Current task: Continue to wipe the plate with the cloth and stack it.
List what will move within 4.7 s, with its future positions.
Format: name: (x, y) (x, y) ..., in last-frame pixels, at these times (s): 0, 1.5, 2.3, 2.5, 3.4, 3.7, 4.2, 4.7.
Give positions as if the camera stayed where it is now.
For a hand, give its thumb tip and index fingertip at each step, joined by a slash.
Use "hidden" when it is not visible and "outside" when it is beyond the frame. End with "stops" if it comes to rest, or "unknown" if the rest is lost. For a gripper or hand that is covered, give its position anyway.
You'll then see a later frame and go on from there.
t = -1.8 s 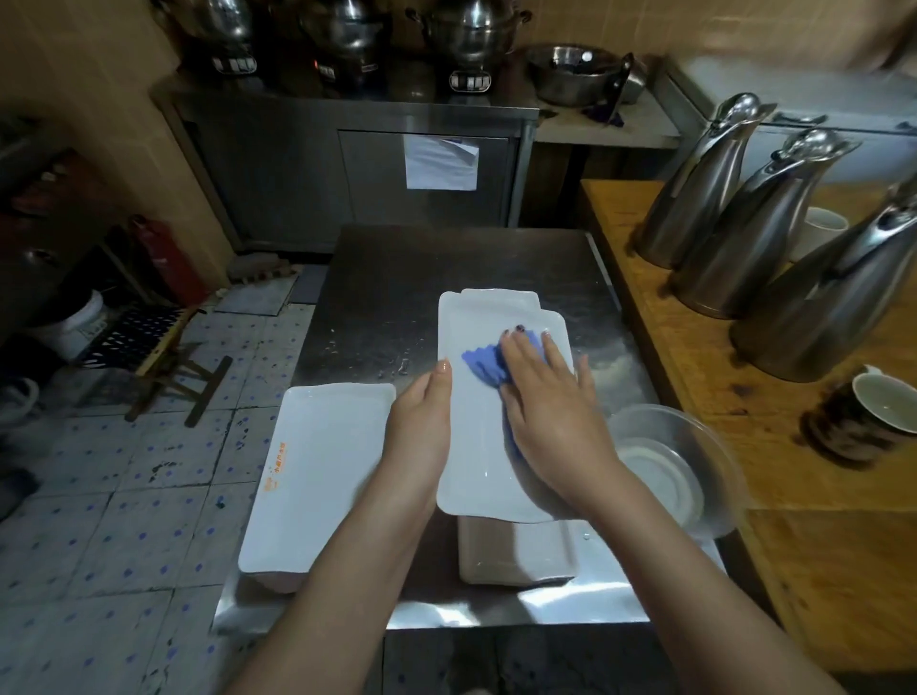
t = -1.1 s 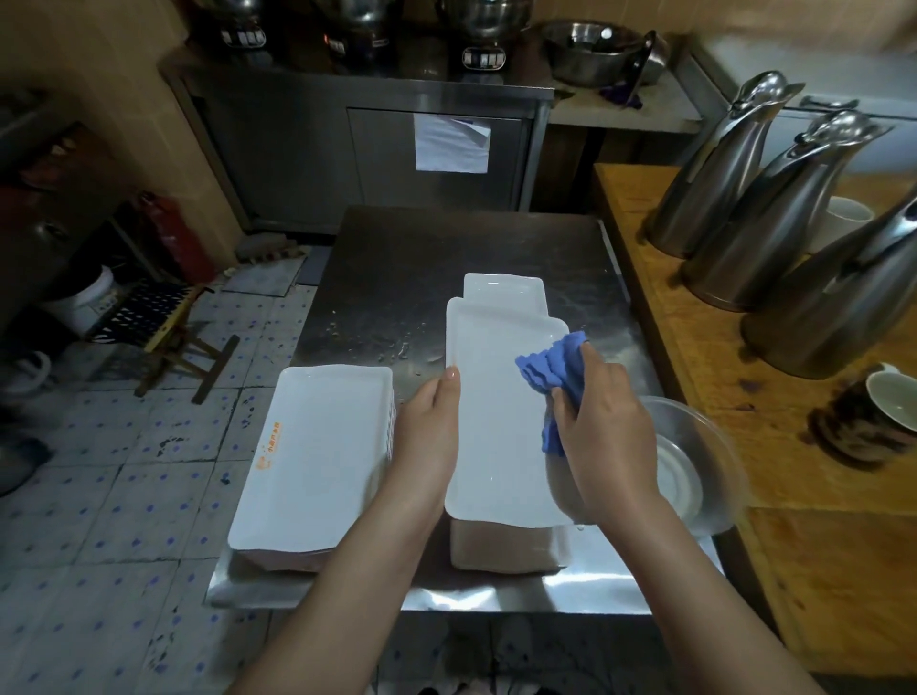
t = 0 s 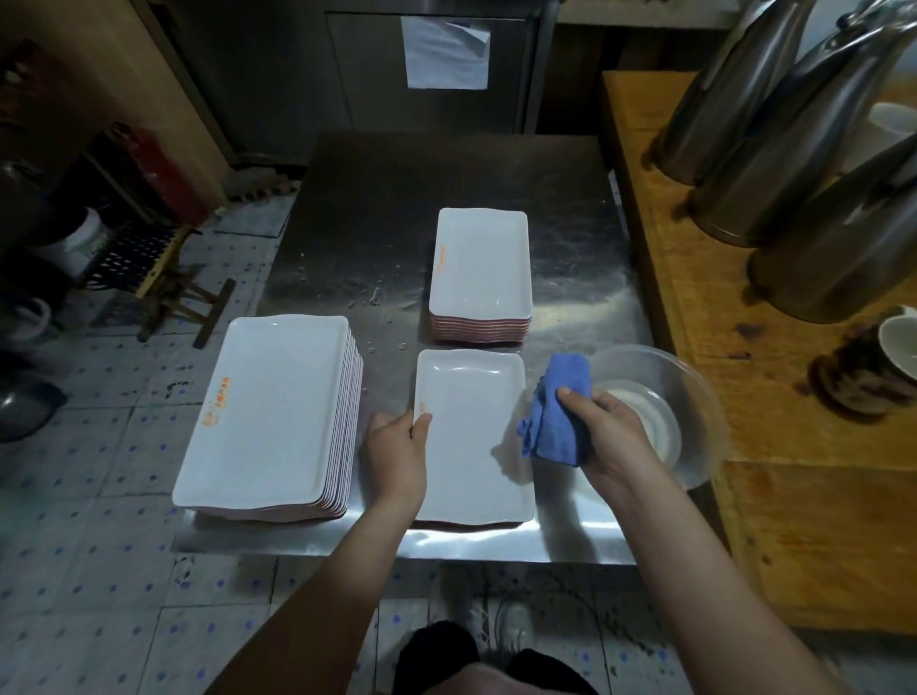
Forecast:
blue cloth: (557, 411) (554, 302) (426, 300) (432, 311) (426, 306) (436, 234) (421, 277) (489, 248)
white rectangular plate: (474, 436) (485, 470) stops
white rectangular plate: (481, 264) (449, 216) (406, 231) (383, 239) (360, 291) (367, 295) (325, 266) (333, 298)
left hand: (421, 412)/(423, 421) (414, 245)/(415, 260) unknown
right hand: (552, 392)/(549, 399) (558, 274)/(550, 287) (418, 279)/(428, 256) (432, 289)/(471, 225) (423, 303)/(427, 239) (437, 216)/(434, 161) (413, 281)/(425, 213) (495, 243)/(502, 191)

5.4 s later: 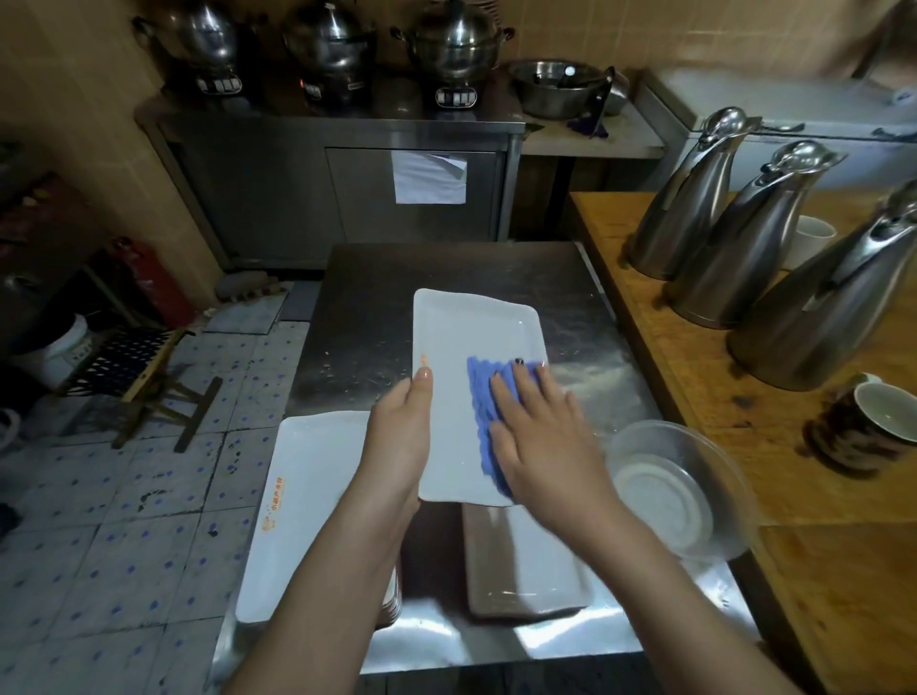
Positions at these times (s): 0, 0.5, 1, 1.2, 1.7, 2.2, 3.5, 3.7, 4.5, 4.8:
blue cloth: (491, 408) (506, 435) (543, 461) (559, 448) (595, 498) (597, 494) (588, 518) (586, 495) (554, 378) (561, 382)
white rectangular plate: (480, 398) (488, 409) (510, 444) (529, 456) (537, 492) (523, 501) (493, 507) (494, 513) (513, 553) (513, 553)
white rectangular plate: (520, 351) (520, 351) (520, 351) (520, 351) (520, 351) (520, 351) (520, 351) (520, 351) (501, 347) (487, 339)
left hand: (422, 357)/(451, 376) (432, 372)/(461, 390) (466, 414)/(501, 428) (490, 425)/(525, 442) (515, 484)/(550, 493) (488, 499)/(521, 510) (471, 507)/(462, 512) (470, 490)/(452, 492) (465, 357)/(454, 360) (442, 335)/(442, 346)
right hand: (498, 417)/(495, 367) (510, 444)/(508, 397) (546, 455)/(548, 404) (570, 423)/(558, 389) (605, 481)/(609, 474) (607, 468)/(618, 473) (582, 490)/(588, 490) (581, 469)/(584, 469) (552, 358)/(556, 365) (561, 362)/(565, 370)

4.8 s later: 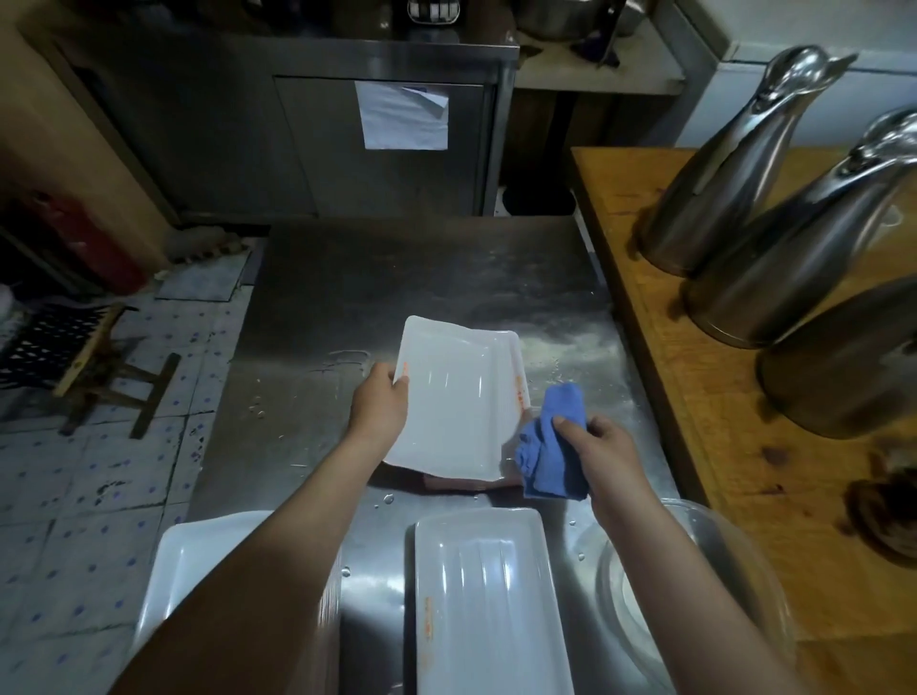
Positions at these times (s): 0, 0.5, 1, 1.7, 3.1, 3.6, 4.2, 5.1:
blue cloth: (552, 444) (568, 456) (534, 629) (586, 660) (371, 590) (481, 502) (444, 566) (463, 540)
white rectangular plate: (453, 398) (438, 441) (576, 597) outside (434, 675) outside outside (430, 675)
left hand: (400, 369)/(400, 382) (373, 389)/(371, 404) (458, 523)/(488, 517) (517, 644)/(564, 620) (333, 534)/(378, 534) (322, 528)/(373, 553) (309, 541)/(359, 561) (334, 533)/(384, 547)
right hand: (552, 417)/(557, 428) (561, 426)/(563, 437) (528, 581)/(538, 564) (590, 665)/(561, 550) (358, 634)/(348, 522) (487, 530)/(476, 445) (452, 605)/(436, 513) (486, 582)/(464, 501)

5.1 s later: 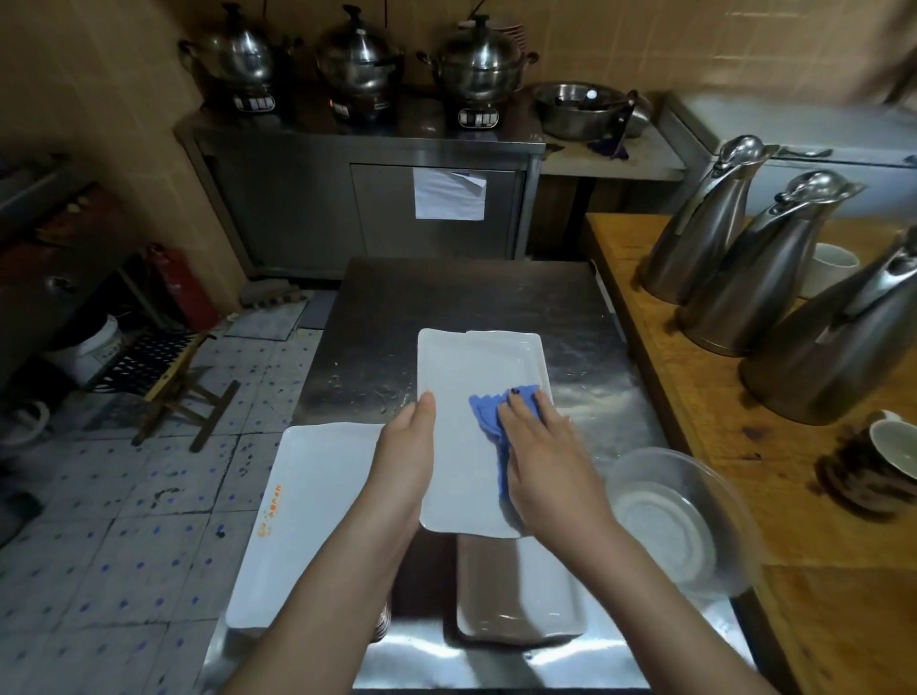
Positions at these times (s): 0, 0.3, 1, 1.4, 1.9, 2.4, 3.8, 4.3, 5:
blue cloth: (499, 420) (513, 422) (523, 446) (539, 452) (588, 503) (598, 534) (557, 404) (546, 402) (598, 383)
white rectangular plate: (483, 433) (491, 429) (492, 450) (495, 464) (505, 520) (503, 529) (514, 571) stops
white rectangular plate: (512, 371) (512, 371) (512, 371) (512, 371) (512, 371) (512, 371) (512, 371) (493, 344) (508, 342)
left hand: (423, 383)/(451, 398) (430, 377)/(460, 397) (432, 406)/(461, 418) (429, 425)/(461, 434) (459, 489)/(479, 508) (462, 508)/(463, 519) (478, 378)/(459, 385) (456, 370)/(454, 375) (447, 352)/(443, 359)
right hand: (514, 445)/(500, 397) (526, 421)/(515, 408) (531, 423)/(532, 433) (543, 421)/(556, 429) (581, 469)/(587, 480) (589, 502)/(600, 506) (553, 380)/(556, 385) (543, 381)/(545, 387) (596, 353)/(595, 362)

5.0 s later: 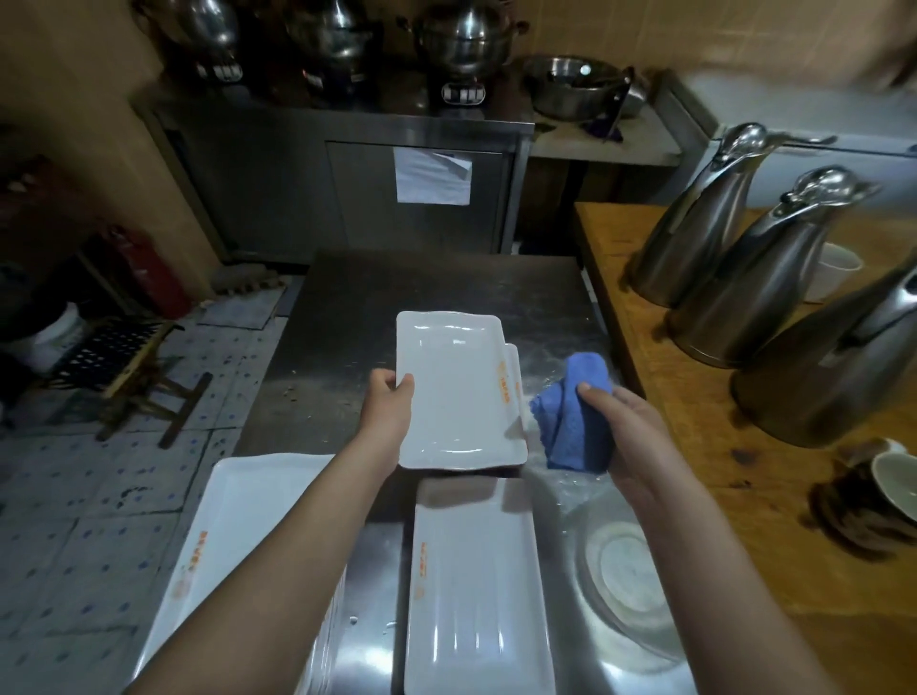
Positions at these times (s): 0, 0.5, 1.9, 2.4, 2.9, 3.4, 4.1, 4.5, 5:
blue cloth: (573, 416) (556, 477) (439, 425) (448, 415) (479, 389) (380, 474) (449, 455) (429, 476) (439, 476)
white rectangular plate: (456, 390) (542, 482) (503, 517) (424, 510) (418, 502) (390, 478) (406, 490) (388, 490) (410, 498)
left hand: (406, 371)/(402, 378) (471, 433)/(491, 438) (411, 425)/(439, 433) (369, 433)/(399, 436) (362, 428)/(394, 445) (338, 412)/(369, 417) (350, 420)/(380, 419) (331, 419)/(357, 417) (344, 430)/(368, 428)
right hand: (573, 381)/(570, 389) (553, 446)/(551, 428) (443, 434)/(432, 376) (440, 437)/(449, 379) (481, 390)/(493, 342) (378, 508)/(370, 436) (459, 484)/(460, 409) (438, 516)/(442, 432) (455, 505)/(453, 435)

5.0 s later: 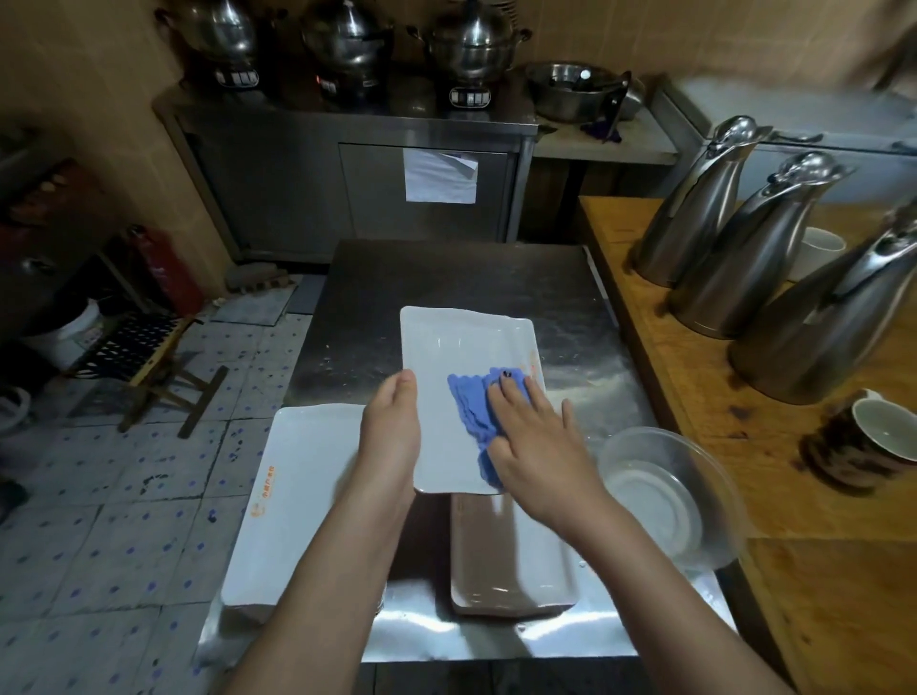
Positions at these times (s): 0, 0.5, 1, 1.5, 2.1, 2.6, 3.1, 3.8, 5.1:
blue cloth: (480, 408) (498, 393) (503, 425) (524, 414) (561, 458) (562, 469) (566, 468) (550, 413) (558, 398)
white rectangular plate: (471, 401) (482, 403) (481, 402) (497, 426) (509, 503) (503, 514) stops
white rectangular plate: (515, 353) (515, 353) (515, 353) (515, 353) (515, 353) (515, 353) (515, 353) (515, 353) (502, 282)
left hand: (403, 364)/(421, 365) (420, 365)/(440, 367) (417, 366)/(442, 375) (426, 394)/(451, 396) (460, 465)/(479, 477) (450, 493)/(451, 508) (458, 489)/(456, 483) (467, 373)/(458, 382) (438, 354)/(434, 355)
right hand: (496, 429)/(489, 376) (514, 409)/(512, 359) (517, 403)/(509, 381) (546, 391)/(536, 380) (564, 432)/(579, 417) (564, 444)/(576, 429) (565, 444)/(576, 428) (548, 389)/(559, 377) (558, 377)/(566, 367)

